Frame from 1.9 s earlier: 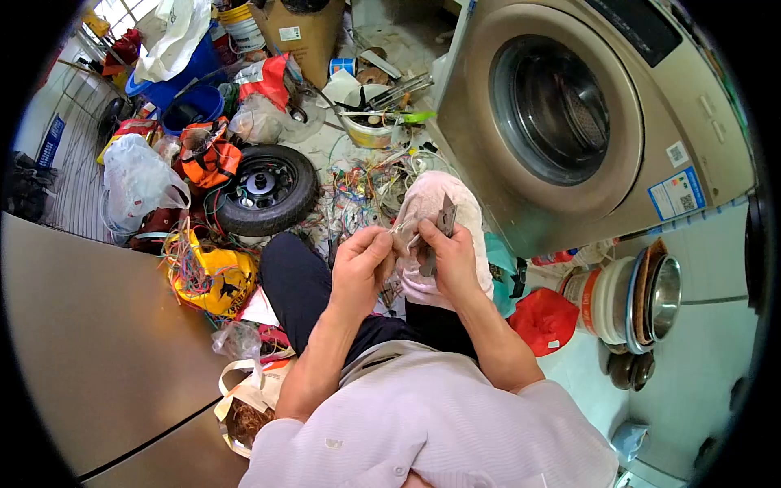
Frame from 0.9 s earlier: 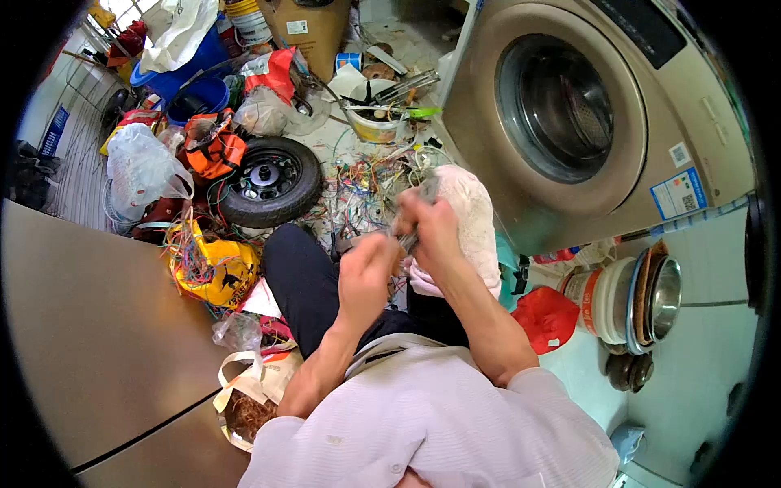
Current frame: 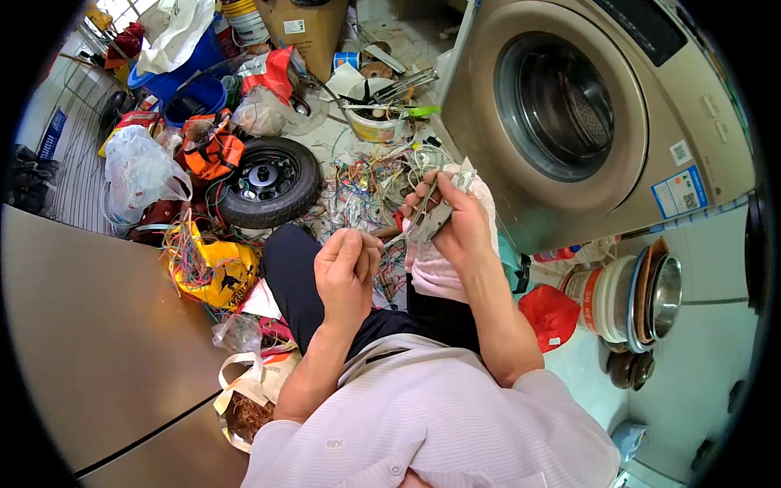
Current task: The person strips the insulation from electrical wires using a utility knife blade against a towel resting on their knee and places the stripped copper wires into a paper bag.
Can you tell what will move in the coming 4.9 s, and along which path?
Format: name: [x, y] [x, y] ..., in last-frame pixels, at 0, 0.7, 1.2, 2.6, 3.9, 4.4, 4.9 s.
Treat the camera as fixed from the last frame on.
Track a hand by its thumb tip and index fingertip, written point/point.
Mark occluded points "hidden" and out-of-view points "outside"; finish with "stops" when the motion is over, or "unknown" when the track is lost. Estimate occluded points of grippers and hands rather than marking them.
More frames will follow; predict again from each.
metal utility knife: [441, 207] [453, 167] [480, 160] [201, 258] [370, 212] [377, 208] [340, 130]
grayish-white wire: [397, 239] [397, 242] [291, 315] [206, 306] [325, 245] [340, 219] [313, 137]
left hand: [351, 228]/[365, 250] [323, 274]/[331, 302] [236, 281]/[251, 292] [198, 315]/[208, 319] [308, 253]/[316, 251] [340, 233]/[343, 218] [309, 138]/[317, 149]
right hand: [444, 174]/[430, 176] [442, 139]/[440, 143] [484, 130]/[477, 134] [191, 269]/[193, 261] [342, 205]/[339, 210] [349, 195]/[344, 200] [321, 134]/[320, 143]

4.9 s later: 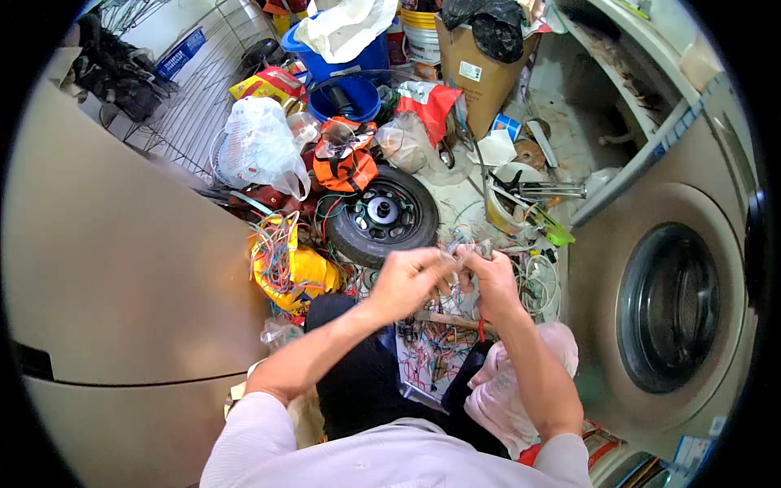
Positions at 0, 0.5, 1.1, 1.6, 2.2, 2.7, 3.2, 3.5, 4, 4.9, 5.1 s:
metal utility knife: [482, 257] [489, 257] [493, 261] [524, 241] [565, 262] [572, 258] [545, 267] [519, 267] [514, 277] [557, 318] [567, 328]
long blue insulated wire: hidden hidden hidden hidden hidden [456, 254] [468, 250] [491, 261] [490, 284] [489, 372] [507, 375]
left hand: [451, 263]/[453, 275] [344, 137]/[346, 134] [333, 180]/[331, 182] [349, 156]/[345, 159] [447, 277]/[443, 277] [459, 253]/[451, 254] [463, 241]/[465, 245] [485, 258]/[483, 260] [480, 296]/[476, 305] [480, 387]/[467, 386] [482, 407]/[468, 410]
right hand: [463, 252]/[457, 257] [470, 257]/[465, 260] [474, 260]/[471, 261] [505, 236]/[497, 240] [567, 242]/[559, 236] [567, 244]/[560, 241] [537, 250]/[530, 251] [503, 271]/[505, 263] [505, 277]/[510, 268] [512, 328]/[504, 337] [561, 309]/[555, 317]

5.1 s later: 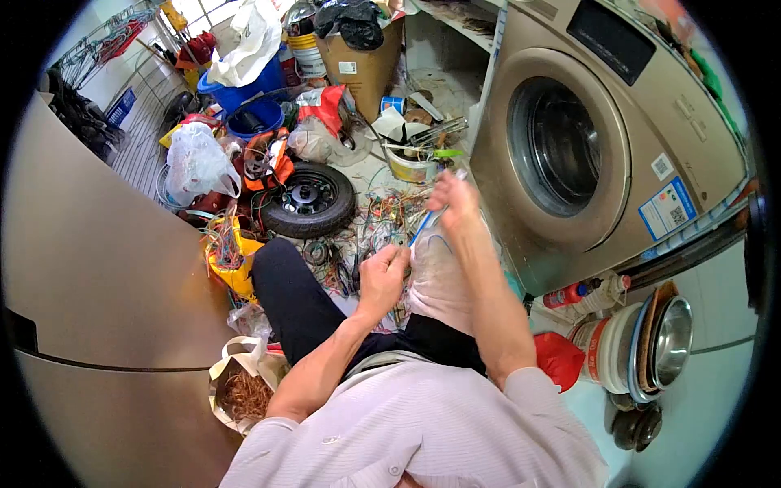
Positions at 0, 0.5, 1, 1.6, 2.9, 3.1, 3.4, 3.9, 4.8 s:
metal utility knife: [458, 181] [509, 156] [460, 232] [436, 232] [447, 228] [451, 228] [466, 234] [449, 235] [445, 235]
long blue insulated wire: [421, 227] [404, 230] [430, 208] [434, 205] [420, 249] [432, 248] [446, 248] [444, 218] [418, 243]
left hand: [406, 250]/[401, 265] [403, 253]/[410, 267] [416, 233]/[412, 246] [418, 236]/[417, 240] [406, 285]/[409, 293] [412, 268]/[410, 275] [414, 273]/[409, 274] [420, 241]/[411, 245] [392, 267]/[388, 268]
right hand: [443, 169]/[441, 175] [515, 126]/[502, 142] [451, 232]/[460, 218] [436, 242]/[432, 228] [445, 238]/[447, 226] [448, 239]/[449, 225] [460, 242]/[461, 224] [445, 241]/[445, 226] [442, 241]/[441, 228]

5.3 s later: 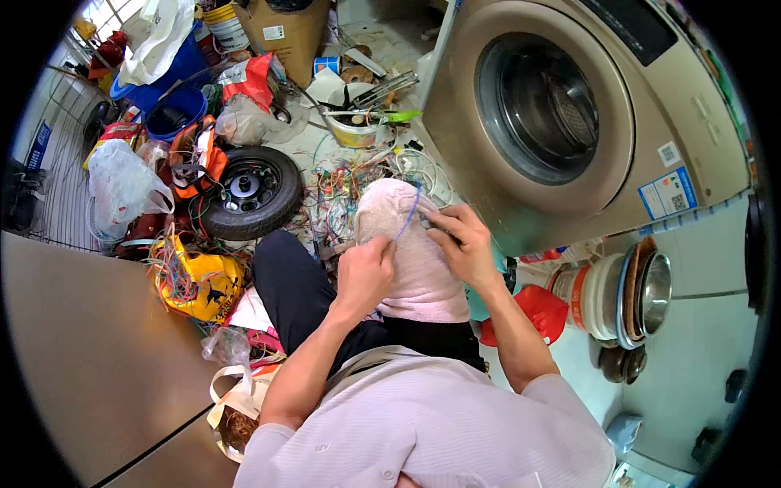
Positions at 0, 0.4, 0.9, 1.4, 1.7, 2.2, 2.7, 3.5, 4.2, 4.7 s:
metal utility knife: [444, 229] [424, 230] [422, 233] [426, 231] [428, 243] [392, 252] [383, 251] [427, 294] [465, 240] [445, 224]
long blue insulated wire: [408, 220] [414, 208] [401, 234] [355, 286] [329, 246] [328, 239] [327, 247] [365, 305] [399, 175] [418, 198]
left hand: [392, 246]/[389, 250] [392, 249]/[390, 248] [379, 271]/[378, 272] [342, 303]/[338, 306] [321, 232]/[332, 233] [337, 245]/[338, 236] [327, 287]/[329, 267] [349, 322]/[359, 312] [383, 216]/[390, 225] [404, 231]/[408, 239]
right hand: [432, 232]/[432, 215] [421, 238]/[415, 221] [419, 240]/[414, 224] [425, 237]/[421, 221] [408, 253]/[408, 230] [378, 257]/[378, 249] [370, 256]/[368, 247] [435, 297]/[430, 291] [465, 246]/[458, 237] [436, 233]/[437, 210]

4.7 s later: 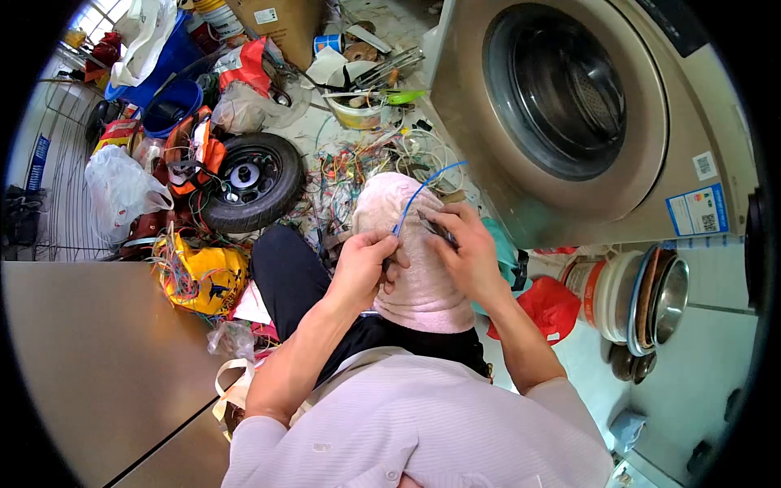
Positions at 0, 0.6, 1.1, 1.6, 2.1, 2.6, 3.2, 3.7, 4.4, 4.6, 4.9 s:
metal utility knife: [442, 229] [417, 228] [419, 230] [422, 230] [434, 245] [415, 246] [417, 250] [443, 253] [434, 269] [428, 270] [418, 287]
long blue insulated wire: [412, 199] [411, 202] [373, 278] [328, 296] [406, 227] [404, 228] [381, 276] [400, 262] [408, 257] [409, 247] [400, 260]
left hand: [396, 236]/[401, 245] [391, 237]/[391, 239] [369, 286]/[366, 283] [320, 317]/[326, 322] [389, 258]/[397, 271] [383, 251]/[386, 263] [356, 303]/[347, 319] [367, 307]/[363, 320] [392, 296]/[401, 294] [389, 290]/[398, 285] [378, 280]/[385, 274]
right hand: [433, 239]/[433, 214] [417, 235]/[409, 219] [416, 240]/[410, 224] [418, 238]/[414, 222] [429, 248]/[423, 232] [418, 254]/[406, 241] [416, 257]/[407, 242] [425, 264]/[423, 246] [413, 253]/[417, 262] [409, 252]/[412, 261] [404, 261]/[403, 263]

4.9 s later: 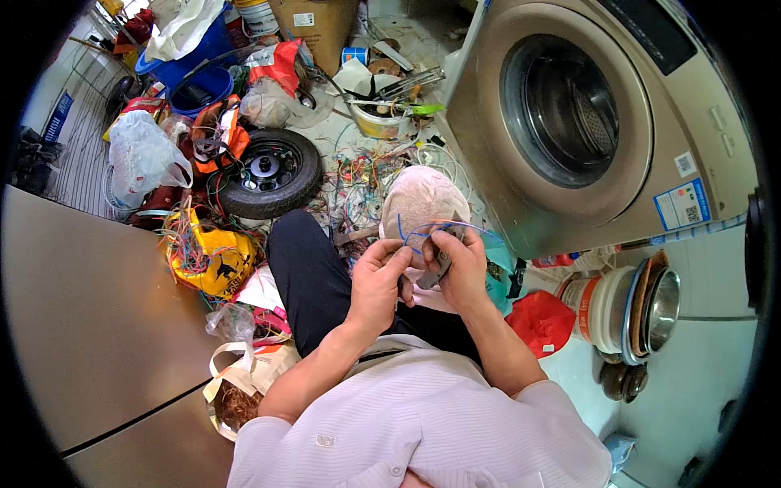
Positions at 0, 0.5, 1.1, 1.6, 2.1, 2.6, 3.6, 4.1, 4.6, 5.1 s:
metal utility knife: [442, 257] [442, 241] [428, 256] [438, 248] [403, 275] [430, 276] [356, 274] [325, 267] [356, 246] [434, 147]
long blue insulated wire: [427, 233] [430, 230] [404, 274] [409, 251] [366, 263] [402, 289] [324, 298] [292, 245] [155, 235] [186, 229]
bare copper wire: hidden hidden [385, 235] [363, 235] [314, 218] [274, 250] hidden hidden hidden hidden
left hand: [407, 249]/[412, 247] [413, 256]/[415, 252] [380, 250]/[385, 253] [345, 232]/[348, 250] [307, 198]/[299, 207] [231, 190]/[238, 208] [206, 374]/[201, 365] [328, 296]/[329, 286] [165, 238]/[166, 240] [258, 172]/[252, 170]
right hand: [432, 233]/[430, 235] [428, 226]/[428, 228] [400, 251]/[406, 255] [445, 205]/[441, 210] [403, 236]/[403, 246] [428, 238]/[432, 241] [340, 239]/[342, 248] [296, 252]/[297, 259] [337, 210]/[332, 226] [416, 140]/[409, 150]

